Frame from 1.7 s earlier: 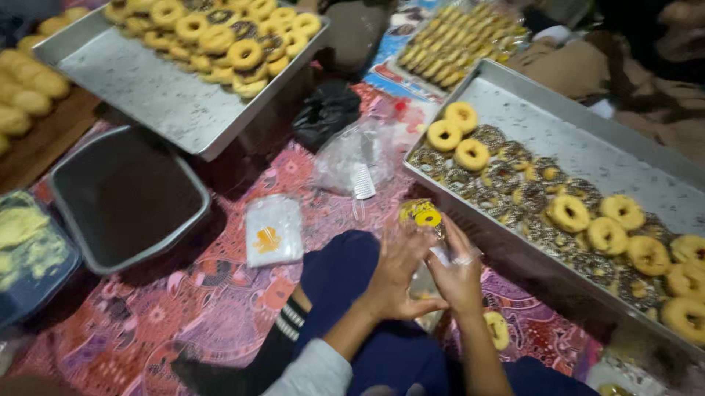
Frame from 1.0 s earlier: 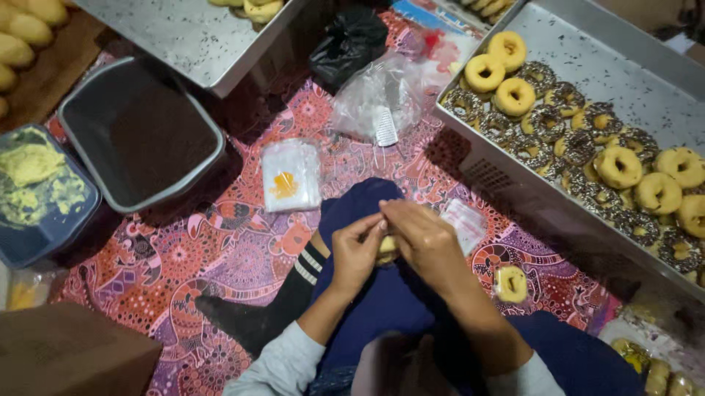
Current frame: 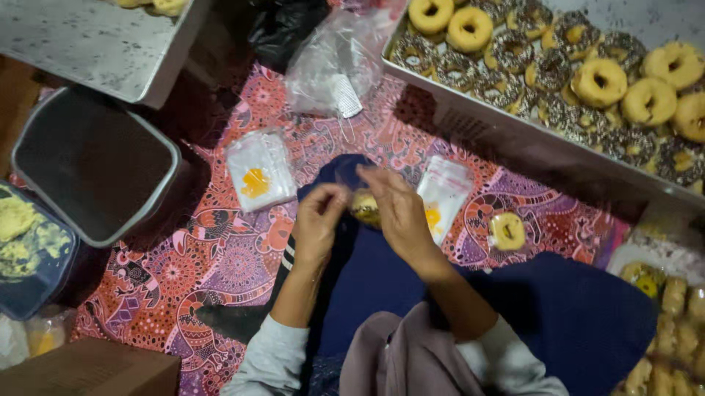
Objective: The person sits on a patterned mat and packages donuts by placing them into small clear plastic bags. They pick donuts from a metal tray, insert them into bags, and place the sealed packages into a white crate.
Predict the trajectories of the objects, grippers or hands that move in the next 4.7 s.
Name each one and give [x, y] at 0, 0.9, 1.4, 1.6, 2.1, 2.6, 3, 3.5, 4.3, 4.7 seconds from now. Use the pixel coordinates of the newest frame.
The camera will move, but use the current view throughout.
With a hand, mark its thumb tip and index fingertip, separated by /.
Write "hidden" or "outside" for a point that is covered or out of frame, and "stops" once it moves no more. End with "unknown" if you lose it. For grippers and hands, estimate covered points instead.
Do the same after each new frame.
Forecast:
donut in a clear bag: [367, 207] [492, 214] [498, 214] [501, 214] [509, 214] stops
chocolate sprinkle donut: [600, 81] [600, 81] [600, 81] [600, 81] [622, 79] [437, 129] [378, 176] [348, 244] [366, 242] [363, 213]
small clear bag with yellow logo: hidden [436, 193] [452, 182] [480, 132] [432, 118] [413, 121] [394, 153] [360, 228] [365, 231] [355, 208]
left hand: [344, 197]/[347, 198] [436, 192]/[436, 191] [441, 137]/[443, 121] [478, 182]/[484, 171] [407, 104]/[421, 105] [365, 115]/[391, 94] [438, 221]/[437, 183] [354, 190]/[358, 180] [312, 216]/[352, 206] [330, 230]/[334, 233]
right hand: [381, 190]/[369, 177] [502, 183]/[500, 181] [477, 166]/[486, 146] [477, 168]/[477, 138] [583, 95]/[650, 63] [432, 163]/[454, 123] [428, 175]/[426, 137] [361, 206]/[357, 196] [391, 229]/[378, 214] [385, 217]/[384, 220]

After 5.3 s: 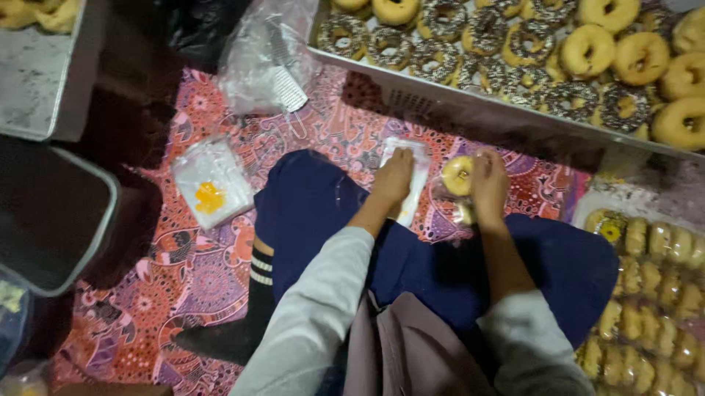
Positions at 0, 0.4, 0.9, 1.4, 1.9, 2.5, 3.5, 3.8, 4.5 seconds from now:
chocolate sprinkle donut: [394, 7] [394, 7] [394, 7] outside [334, 93] [319, 148] [284, 189] [292, 174] [305, 199]
small clear bag with yellow logo: [405, 179] [406, 174] [398, 99] [333, 98] [326, 90] [317, 145] [292, 184] [297, 172] [309, 196]
left hand: [403, 174]/[408, 160] [409, 170]/[409, 167] [401, 139]/[406, 132] [313, 85]/[311, 87] [282, 93]/[310, 70] [343, 168]/[332, 159] [275, 181]/[275, 164] [256, 184]/[282, 173] [290, 197]/[278, 183]
right hand: [475, 160]/[476, 155] [422, 156]/[427, 147] [404, 141]/[402, 116] [402, 5]/outside [349, 124]/[362, 92] [360, 160]/[356, 145] [327, 195]/[319, 168] [324, 195]/[314, 187] [323, 183]/[318, 175]

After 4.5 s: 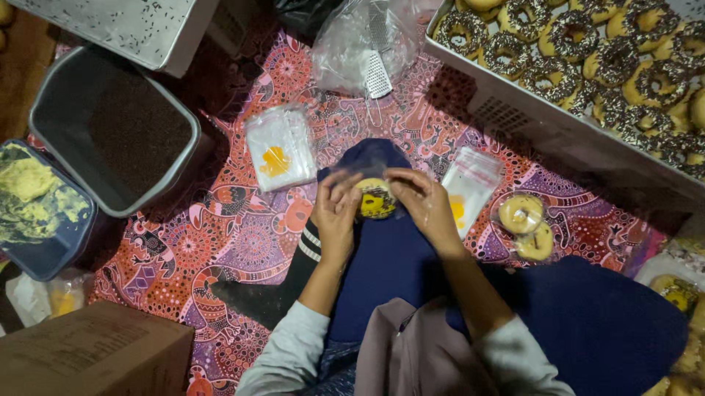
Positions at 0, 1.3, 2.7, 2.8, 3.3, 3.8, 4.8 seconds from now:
donut in a clear bag: hidden hidden [505, 200] [505, 200] [505, 200] [540, 225] hidden
chocolate sprinkle donut: [374, 199] [502, 201] outside outside hidden hidden hidden
small clear bag with yellow logo: [374, 196] [501, 201] outside outside hidden hidden hidden
left hand: [356, 193]/[346, 178] [470, 185]/[465, 179] [471, 166]/[477, 156] [470, 182]/[474, 168] [474, 190]/[473, 181] [576, 234]/[569, 229] [462, 178]/[455, 176]
right hand: [393, 186]/[387, 177] [506, 199]/[511, 196] outside outside outside [592, 244]/[607, 236] outside

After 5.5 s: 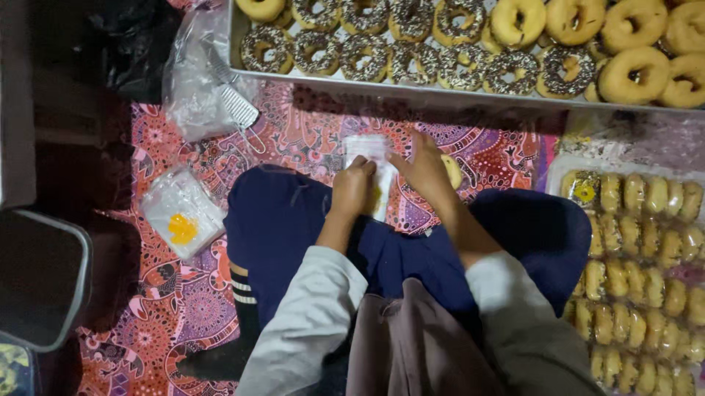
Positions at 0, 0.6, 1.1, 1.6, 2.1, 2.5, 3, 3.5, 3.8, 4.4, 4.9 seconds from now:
chocolate sprinkle donut: [518, 20] [518, 20] [518, 20] [478, 85] [363, 132] [296, 264] [278, 260] [293, 220] [293, 253] [296, 252] [287, 272]
small clear bag with yellow logo: [370, 171] [372, 182] [362, 113] [349, 102] [362, 118] [300, 250] [287, 250] [298, 214] [295, 244] [292, 242] [287, 261]
left hand: [369, 177]/[372, 173] [353, 152]/[351, 145] [353, 103]/[344, 98] [313, 112]/[335, 89] [363, 163]/[334, 127] [271, 236]/[276, 226] [261, 230]/[265, 217] [233, 247]/[226, 224] [251, 238]/[273, 233] [260, 270]/[267, 269] [251, 258]/[264, 259]
right hand: [390, 159]/[410, 132] [379, 166]/[374, 150] [463, 62]/[467, 59] [481, 112]/[500, 63] [372, 162]/[380, 112] [306, 227]/[300, 215] [252, 248]/[227, 235] [299, 240]/[292, 210] [302, 221]/[290, 218] [314, 211]/[318, 224] [299, 197]/[294, 187]

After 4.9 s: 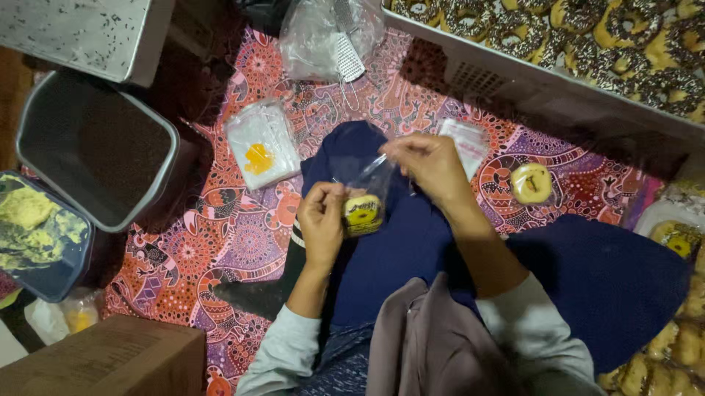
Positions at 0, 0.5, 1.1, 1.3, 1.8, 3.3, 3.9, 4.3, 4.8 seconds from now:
chocolate sprinkle donut: [362, 212] [357, 212] [527, 166] [524, 175] hidden [506, 169] stops
chocolate sprinkle donut: hidden hidden hidden hidden hidden [389, 63] [374, 183] [374, 177] [362, 193]
small clear bag with yellow logo: [362, 204] [357, 206] [528, 166] [524, 175] hidden [506, 169] stops
small clear bag with yellow logo: [463, 148] [463, 148] [463, 148] [469, 151] [502, 128] [363, 1] [345, 153] [340, 159] [352, 182]
left hand: [338, 186]/[347, 192] [324, 189]/[328, 193] [465, 159]/[466, 147] [451, 156]/[453, 149] [451, 115]/[448, 93] [350, 64]/[382, 31] [356, 156]/[363, 151] [366, 162]/[368, 150] [317, 165]/[343, 158]
right hand: [398, 146]/[395, 136] [379, 188]/[381, 189] [537, 153]/[537, 150] [534, 164]/[565, 152] [480, 129]/[474, 114] [390, 87]/[405, 34] [381, 162]/[382, 156] [380, 145]/[368, 118] [394, 181]/[383, 169]

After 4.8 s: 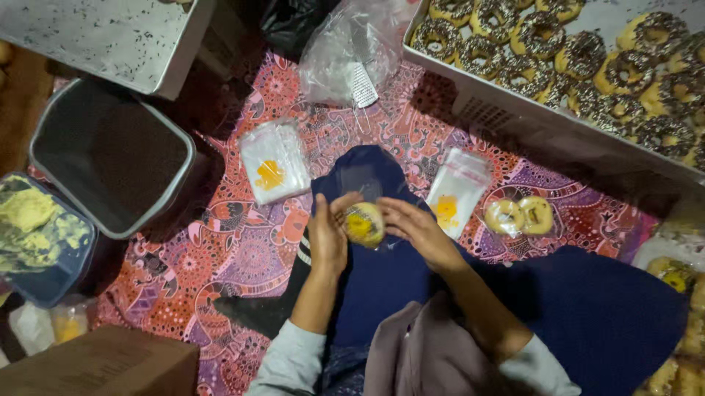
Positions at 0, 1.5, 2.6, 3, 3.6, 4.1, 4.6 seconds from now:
chocolate sprinkle donut: [362, 223] [532, 215] outside outside outside outside outside
small clear bag with yellow logo: [361, 220] [530, 215] outside outside outside outside outside
left hand: [320, 193]/[345, 186] [490, 222]/[482, 201] [575, 245]/[570, 237] [542, 203]/[537, 202] [523, 221]/[519, 217] [526, 232]/[522, 225] [534, 213]/[530, 202]
right hand: [394, 213]/[383, 199] [529, 206]/[527, 200] outside outside outside outside outside

